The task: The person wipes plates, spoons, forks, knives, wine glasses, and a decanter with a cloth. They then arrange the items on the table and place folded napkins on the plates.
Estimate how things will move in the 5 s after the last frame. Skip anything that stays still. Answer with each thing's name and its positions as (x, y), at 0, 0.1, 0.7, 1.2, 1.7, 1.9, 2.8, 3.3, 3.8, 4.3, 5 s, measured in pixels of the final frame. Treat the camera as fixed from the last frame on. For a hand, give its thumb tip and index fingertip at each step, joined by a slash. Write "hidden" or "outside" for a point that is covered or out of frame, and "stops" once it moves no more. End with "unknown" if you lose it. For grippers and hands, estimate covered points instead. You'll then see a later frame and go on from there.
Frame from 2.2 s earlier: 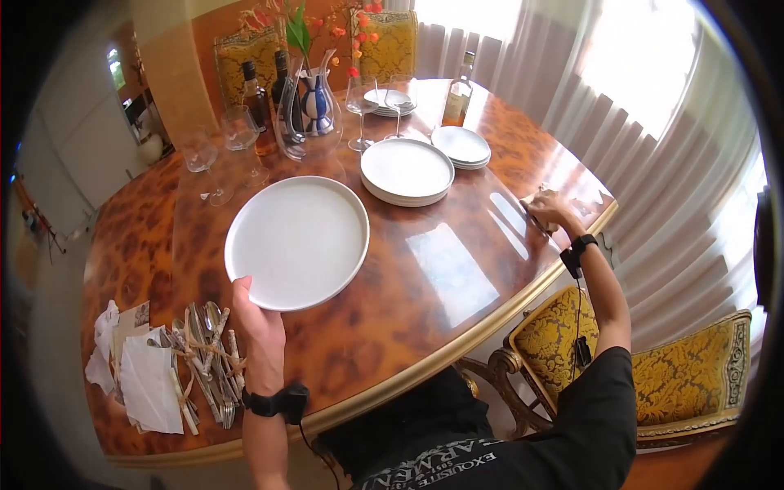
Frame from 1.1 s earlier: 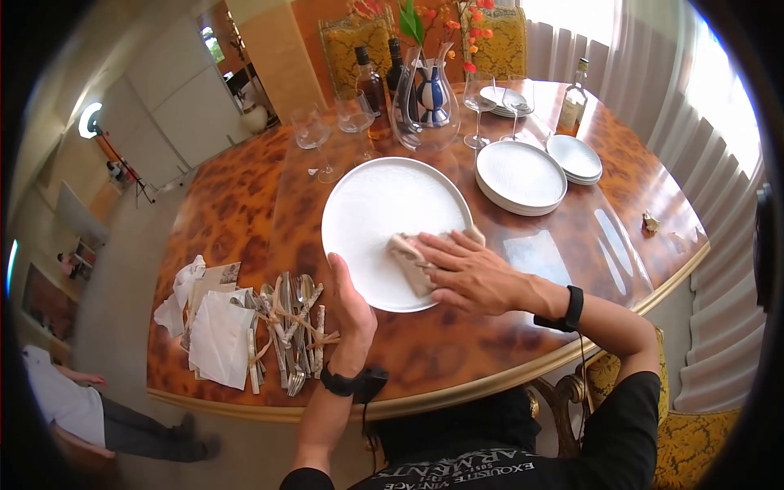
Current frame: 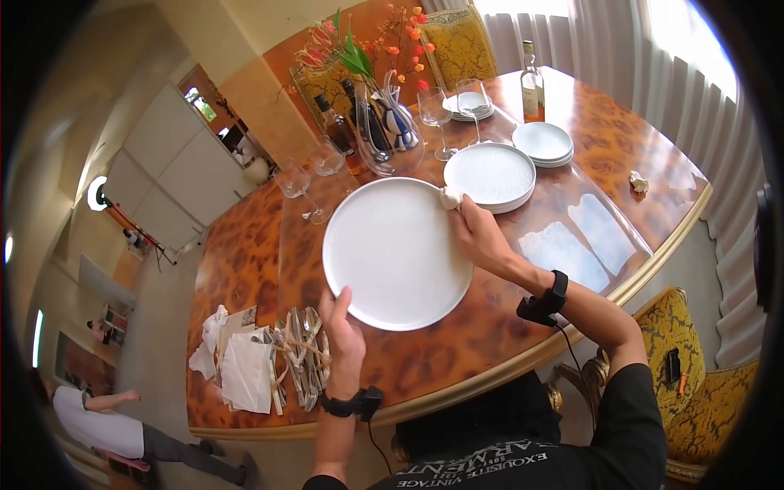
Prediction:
large white plate: (398, 254) (405, 269) (360, 255) (392, 282) (372, 249) (389, 253) (358, 259) (360, 271) (324, 236) (303, 256) (305, 260)
beige cloth: (452, 197) (440, 197) (434, 226) (419, 206) (343, 295) (360, 204) (594, 193) (595, 201) stops
left hand: (338, 285)/(345, 268) (340, 276)/(352, 268) (333, 307)/(328, 289) (329, 276)/(344, 266) (306, 278)/(328, 260) (320, 270)/(335, 257) (300, 286)/(316, 270) (309, 291)/(326, 275) (291, 297)/(304, 284) (327, 292)/(338, 299) (331, 291)/(335, 293)
right hand: (452, 213)/(451, 204) (446, 213)/(443, 203) (429, 244)/(432, 238) (431, 227)/(428, 216) (378, 327)/(359, 309) (378, 252)/(368, 235) (598, 194)/(596, 190) (415, 247)/(416, 251) (376, 219)/(379, 224) (333, 242)/(335, 251) (475, 168)/(493, 173)

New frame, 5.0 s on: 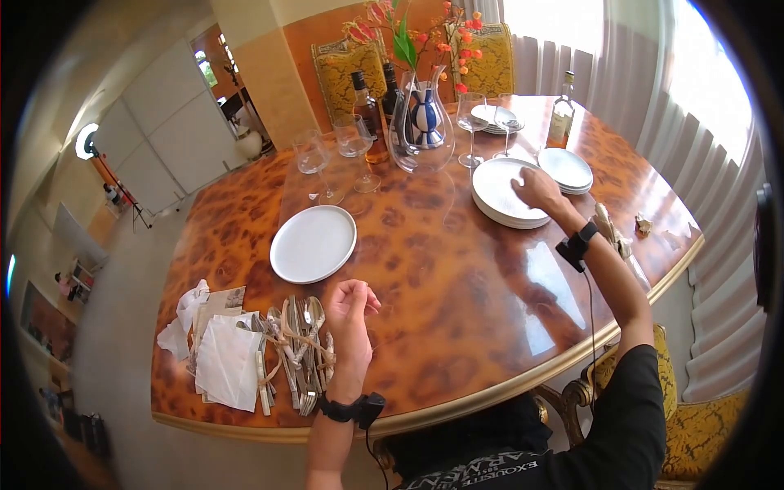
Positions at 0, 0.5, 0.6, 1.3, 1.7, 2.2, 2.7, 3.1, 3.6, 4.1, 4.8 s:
large white plate: (510, 189) (517, 190) (518, 191) (434, 264) (415, 264) (423, 273) (421, 271) (414, 268) (421, 274) (399, 262) (427, 260)
beige cloth: (611, 232) (611, 232) (611, 232) (611, 232) (602, 233) (420, 272) (435, 230) (382, 291) (414, 229) (433, 264) (471, 218)
left hand: (360, 284)/(363, 287) (395, 274)/(403, 274) (407, 270)/(416, 272) (378, 272)/(387, 260) (355, 281)/(363, 267) (363, 281)/(370, 270) (362, 280)/(368, 265) (349, 284)/(361, 268) (361, 286)/(366, 268) (339, 287)/(347, 271) (363, 276)/(359, 253)
right hand: (512, 181)/(526, 189) (559, 198)/(559, 209) (565, 197)/(564, 210) (526, 258)/(512, 254) (606, 234)/(608, 233) (455, 231)/(449, 200) (447, 269)/(433, 235) (414, 334)/(386, 308) (432, 262)/(421, 230) (457, 286)/(442, 276) (483, 217)/(475, 198)

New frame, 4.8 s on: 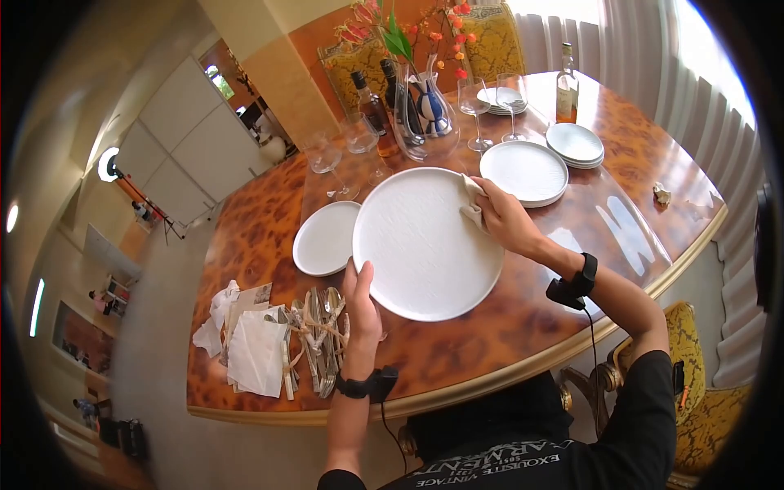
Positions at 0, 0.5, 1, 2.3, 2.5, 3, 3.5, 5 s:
large white plate: (428, 244) (413, 243) (434, 278) (344, 226) (340, 231) (329, 236) stops
beige cloth: (472, 200) (478, 266) (477, 226) (387, 223) (380, 229) (400, 238) (482, 226) (586, 212)
left hand: (365, 262)/(364, 242) (363, 269)/(361, 249) (368, 276)/(382, 253) (381, 286)/(386, 306) (381, 289)/(388, 309) (381, 291)/(387, 308) (336, 257)/(335, 258) (339, 265)/(341, 262)
right hand: (478, 197)/(470, 179) (483, 249)/(474, 243) (482, 223)/(480, 222) (379, 212)/(377, 216) (374, 215)/(372, 219) (380, 216)/(390, 219) (466, 205)/(463, 216) (574, 202)/(575, 198)

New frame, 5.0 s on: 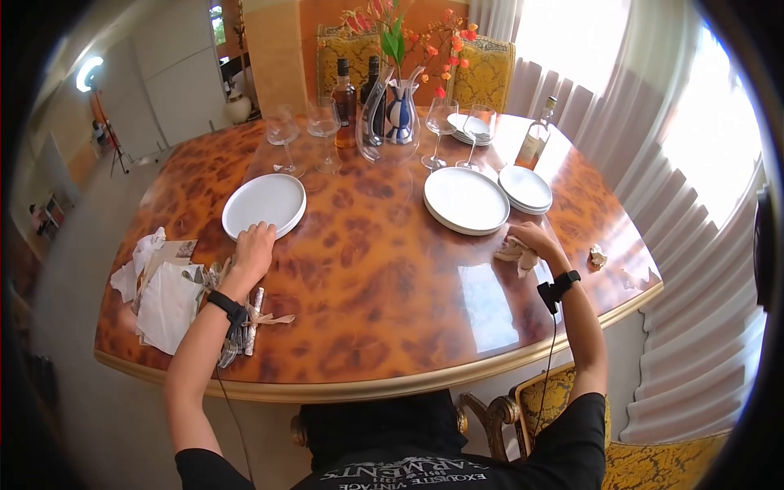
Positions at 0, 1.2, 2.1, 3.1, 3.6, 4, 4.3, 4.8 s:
large white plate: (467, 198) (369, 236) (367, 245) (367, 231) (383, 284) (375, 222) (388, 268) (370, 231)
beige cloth: (517, 252) (419, 269) (324, 234) (400, 196) (372, 210) (424, 234) (418, 203) (421, 264)
left hand: (266, 239)/(268, 236) (302, 230)/(318, 227) (295, 243)/(313, 242) (291, 245)/(298, 229) (321, 245)/(332, 250) (312, 236)/(310, 221) (325, 224)/(342, 228) (316, 256)/(319, 252)
right hand: (507, 239)/(510, 237) (413, 235)/(404, 246) (333, 286)/(316, 253) (408, 204)/(404, 197) (388, 221)/(394, 218) (424, 226)/(422, 218) (423, 211)/(423, 216) (420, 252)/(414, 244)

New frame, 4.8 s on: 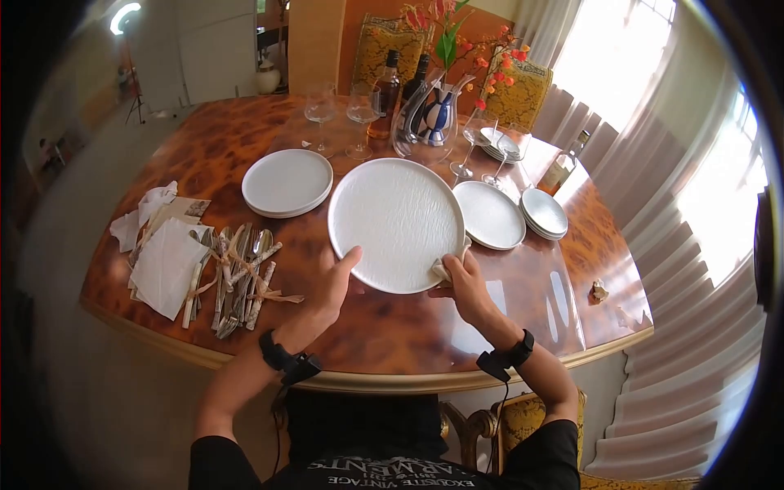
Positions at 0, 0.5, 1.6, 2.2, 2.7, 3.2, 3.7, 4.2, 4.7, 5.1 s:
large white plate: (397, 225) (377, 233) (286, 179) stops
large white plate: (490, 214) (490, 214) (490, 214) (490, 214) (482, 217) (381, 226) (395, 242) (399, 244) (389, 221) (384, 213)
beige cloth: (448, 267) (444, 258) (529, 278) (528, 260) (505, 259) (443, 275) (400, 247) (407, 200) (417, 244) (486, 210)
left hand: (346, 239)/(346, 236) (321, 228)/(331, 234) (248, 196)/(253, 205) (272, 174)/(265, 173) (369, 217)/(377, 225) (334, 212)/(340, 218) (348, 225)/(355, 235) (355, 224)/(365, 228) (333, 209)/(342, 200) (326, 213)/(330, 200)
right hand: (447, 255)/(441, 246) (445, 249)/(432, 254) (538, 281)/(529, 280) (539, 247)/(533, 254) (513, 237)/(505, 244) (445, 237)/(440, 248) (434, 188)/(439, 167) (413, 237)/(409, 207) (416, 301)/(401, 270) (505, 213)/(513, 192)

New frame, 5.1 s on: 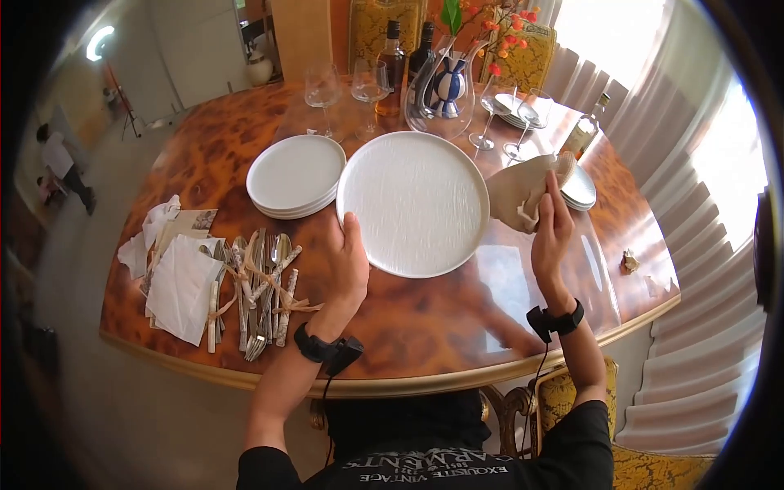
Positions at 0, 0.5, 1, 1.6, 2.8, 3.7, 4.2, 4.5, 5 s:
large white plate: (413, 205) (419, 206) (404, 186) (437, 232) (426, 241) (417, 202) (422, 232) (409, 216) (416, 224)
beige cloth: (524, 192) (482, 192) (467, 216) (498, 191) (493, 220) (475, 236) (454, 226) (436, 218) (404, 204)
left hand: (348, 213)/(350, 196) (350, 216)/(360, 209) (342, 221)/(335, 200) (376, 205)/(376, 190) (355, 218)/(367, 208) (362, 230)/(367, 222) (348, 234)/(360, 223) (340, 229)/(355, 219) (350, 227)/(352, 207)
right hand: (546, 196)/(552, 171) (498, 194)/(492, 169) (455, 226)/(445, 216) (499, 204)/(489, 201) (491, 239)/(479, 240) (470, 246)/(458, 243) (478, 219)/(457, 213) (470, 249)/(437, 244) (437, 224)/(427, 187)

